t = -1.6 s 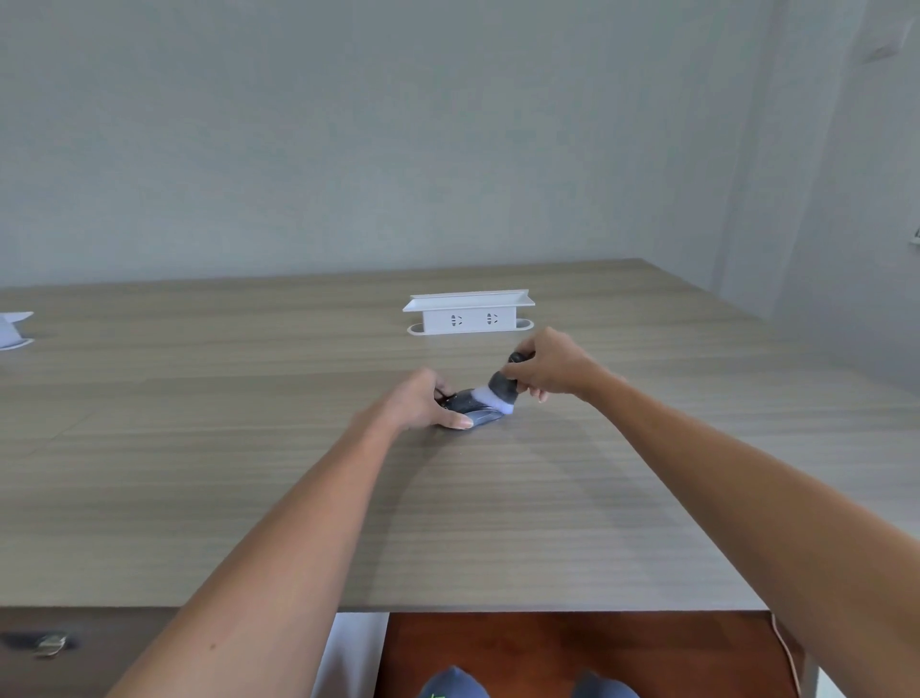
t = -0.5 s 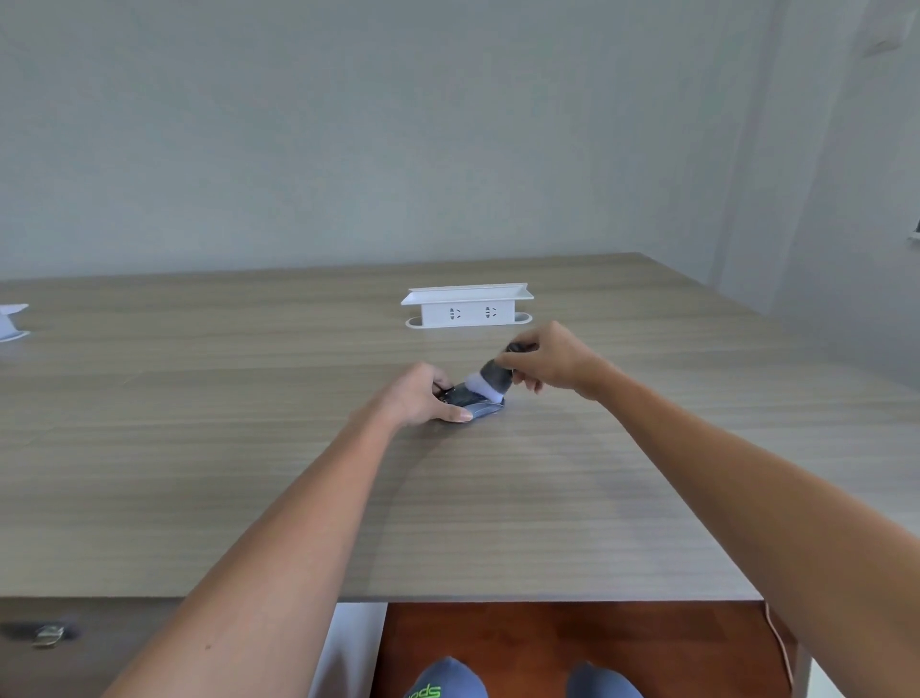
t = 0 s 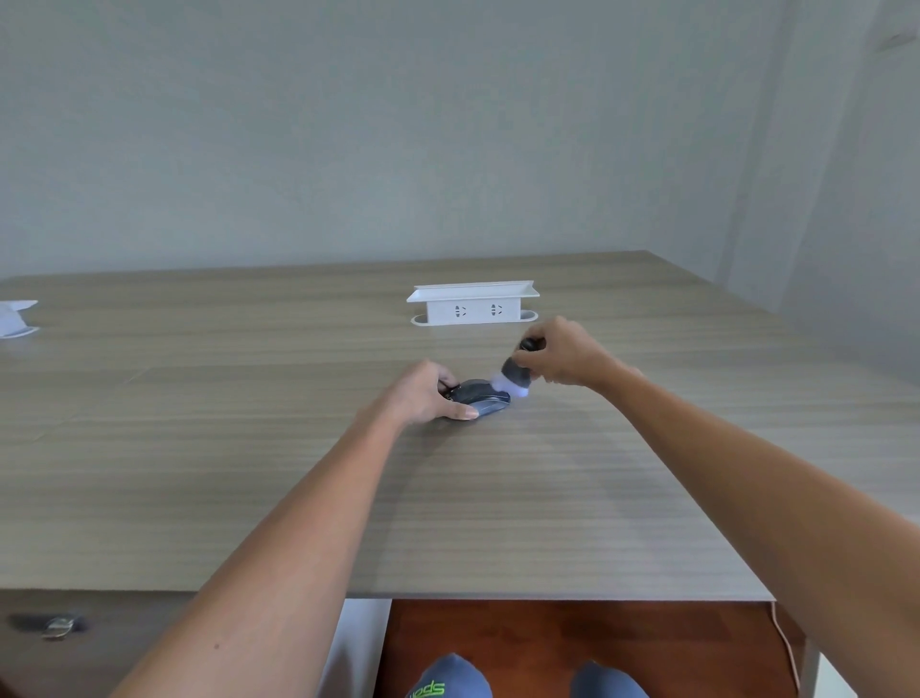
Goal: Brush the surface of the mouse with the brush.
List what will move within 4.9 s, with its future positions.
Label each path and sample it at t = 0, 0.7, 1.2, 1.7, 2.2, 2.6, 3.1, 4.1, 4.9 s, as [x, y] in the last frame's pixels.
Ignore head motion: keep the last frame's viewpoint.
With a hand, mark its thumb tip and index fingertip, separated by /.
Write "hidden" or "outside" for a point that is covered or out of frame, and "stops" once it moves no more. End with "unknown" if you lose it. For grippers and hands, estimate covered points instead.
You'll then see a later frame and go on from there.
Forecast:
small dark-handled brush with white bristles: [517, 370] [507, 375] [517, 365] [504, 369] [490, 362] [496, 368] [491, 367] [515, 377] [504, 389]
left hand: [476, 418]/[462, 404] [475, 418]/[462, 406] [475, 418]/[463, 404] [476, 417]/[467, 404] [474, 418]/[464, 405] [478, 417]/[469, 405] [483, 414]/[465, 406] [486, 403]/[466, 386] [473, 386]/[474, 389]
right hand: [523, 357]/[529, 367] [520, 360]/[522, 372] [528, 353]/[528, 365] [515, 358]/[519, 371] [504, 352]/[507, 365] [508, 358]/[512, 372] [503, 357]/[507, 368] [521, 366]/[516, 375] [513, 374]/[513, 385]

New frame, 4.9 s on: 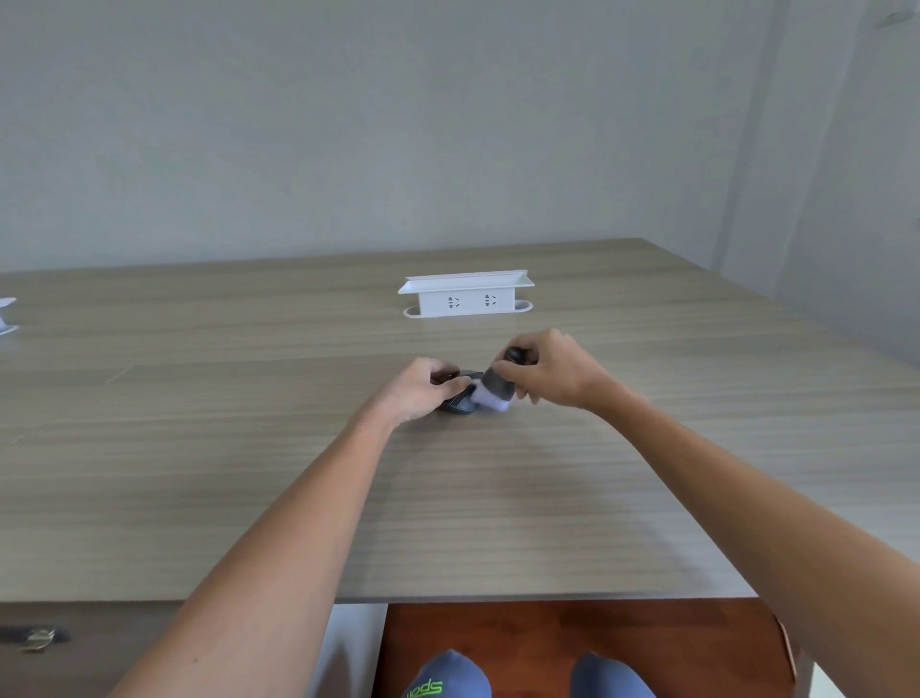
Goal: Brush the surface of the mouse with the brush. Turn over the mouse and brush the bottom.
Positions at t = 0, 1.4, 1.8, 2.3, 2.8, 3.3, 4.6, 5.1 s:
black computer mouse: [463, 394] [468, 392] [466, 393] [466, 392] [459, 396] [464, 393] [480, 398] [485, 396]
small dark-handled brush with white bristles: [499, 383] [524, 371] [511, 379] [511, 378] [486, 395] [494, 389] [505, 366] [526, 362]
left hand: [467, 380]/[468, 383] [468, 380]/[466, 378] [467, 379]/[463, 375] [467, 379]/[465, 378] [467, 380]/[466, 390] [465, 379]/[466, 387] [470, 413]/[475, 364] [471, 416]/[487, 377]
right hand: [508, 367]/[508, 378] [539, 364]/[535, 377] [523, 369]/[517, 382] [523, 373]/[517, 385] [504, 385]/[499, 397] [510, 383]/[504, 396] [524, 353]/[523, 366] [535, 351]/[541, 366]

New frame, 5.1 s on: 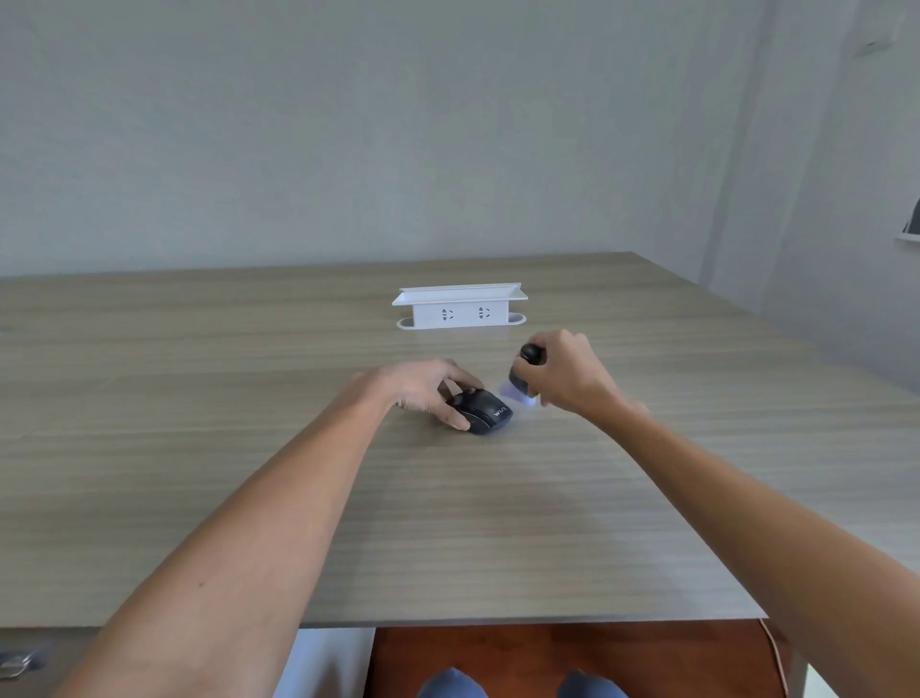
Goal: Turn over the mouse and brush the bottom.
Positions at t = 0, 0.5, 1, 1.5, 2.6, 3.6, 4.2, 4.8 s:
small dark-handled brush with white bristles: [522, 377] [502, 388] [522, 376] [503, 395] [527, 400] [519, 401] [507, 406] [501, 409]
left hand: [466, 431]/[481, 391] [473, 430]/[474, 395] [486, 434]/[466, 403] [491, 434]/[455, 413] [467, 393]/[481, 391] stops
right hand: [531, 366]/[537, 381] [517, 375]/[520, 389] [533, 369]/[532, 382] [517, 386]/[510, 394] [540, 394]/[535, 398] [523, 397]/[514, 398] [512, 404]/[505, 409] [510, 401]/[508, 411]

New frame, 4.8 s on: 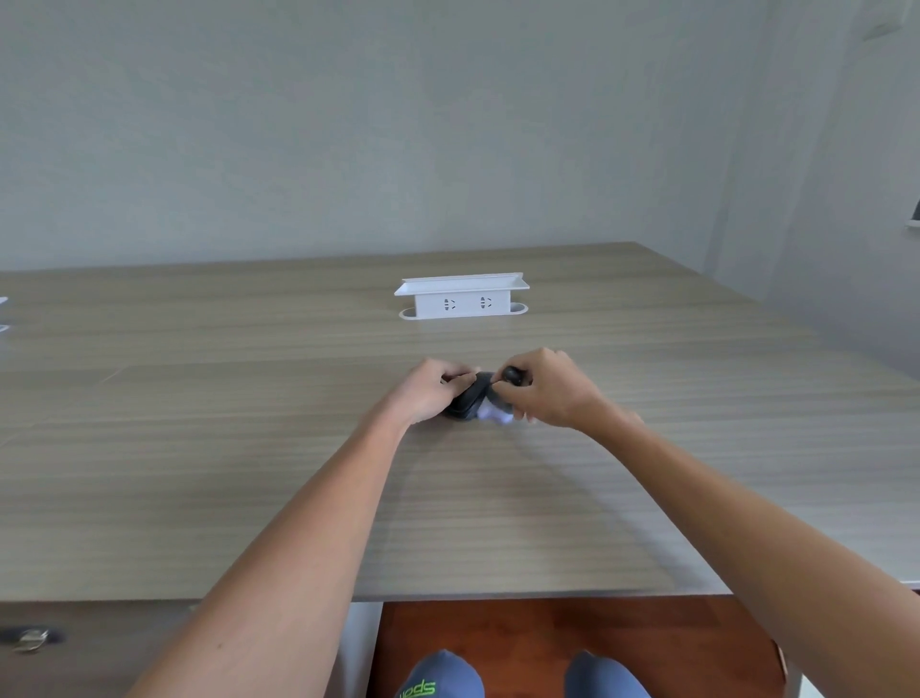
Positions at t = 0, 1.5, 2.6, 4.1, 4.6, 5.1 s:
small dark-handled brush with white bristles: [502, 394] [509, 381] [515, 406] [514, 389] [515, 400] [519, 386]
right hand: [510, 387]/[509, 396] [524, 373]/[514, 379] [525, 394]/[519, 402] [518, 380]/[512, 388] [522, 388]/[520, 401] [528, 378]/[523, 389]

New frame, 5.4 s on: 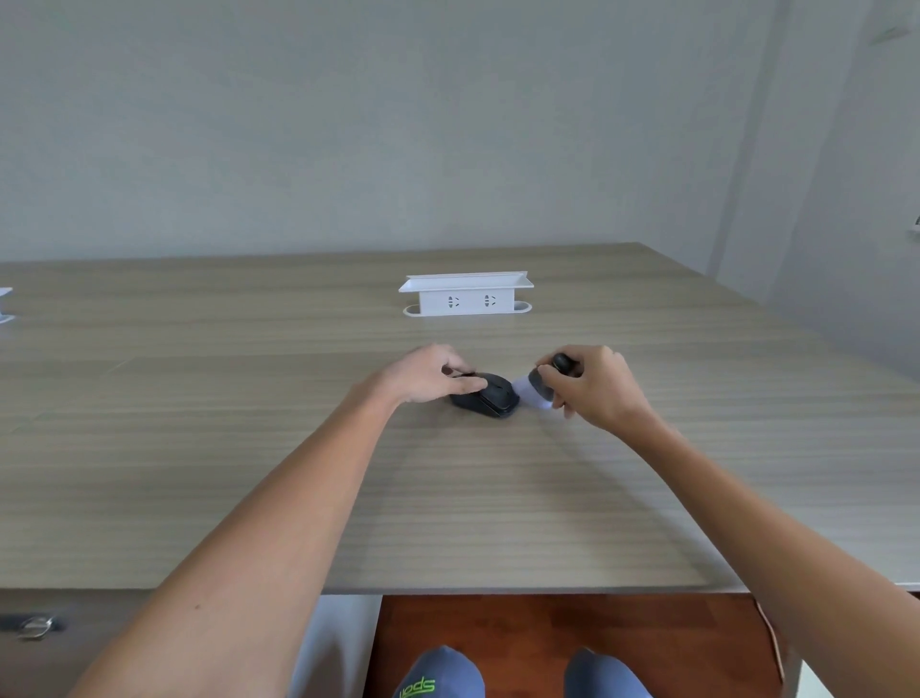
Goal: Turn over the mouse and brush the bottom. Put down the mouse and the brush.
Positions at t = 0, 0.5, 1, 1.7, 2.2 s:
black computer mouse: [484, 394] [481, 396] [485, 400] [468, 404] [472, 400]
small dark-handled brush with white bristles: [543, 381] [528, 397] [540, 379] [507, 402] [560, 390]
right hand: [555, 373]/[545, 380] [540, 385]/[531, 392] [546, 370]/[539, 376] [518, 392]/[509, 397] [557, 396]/[547, 381]

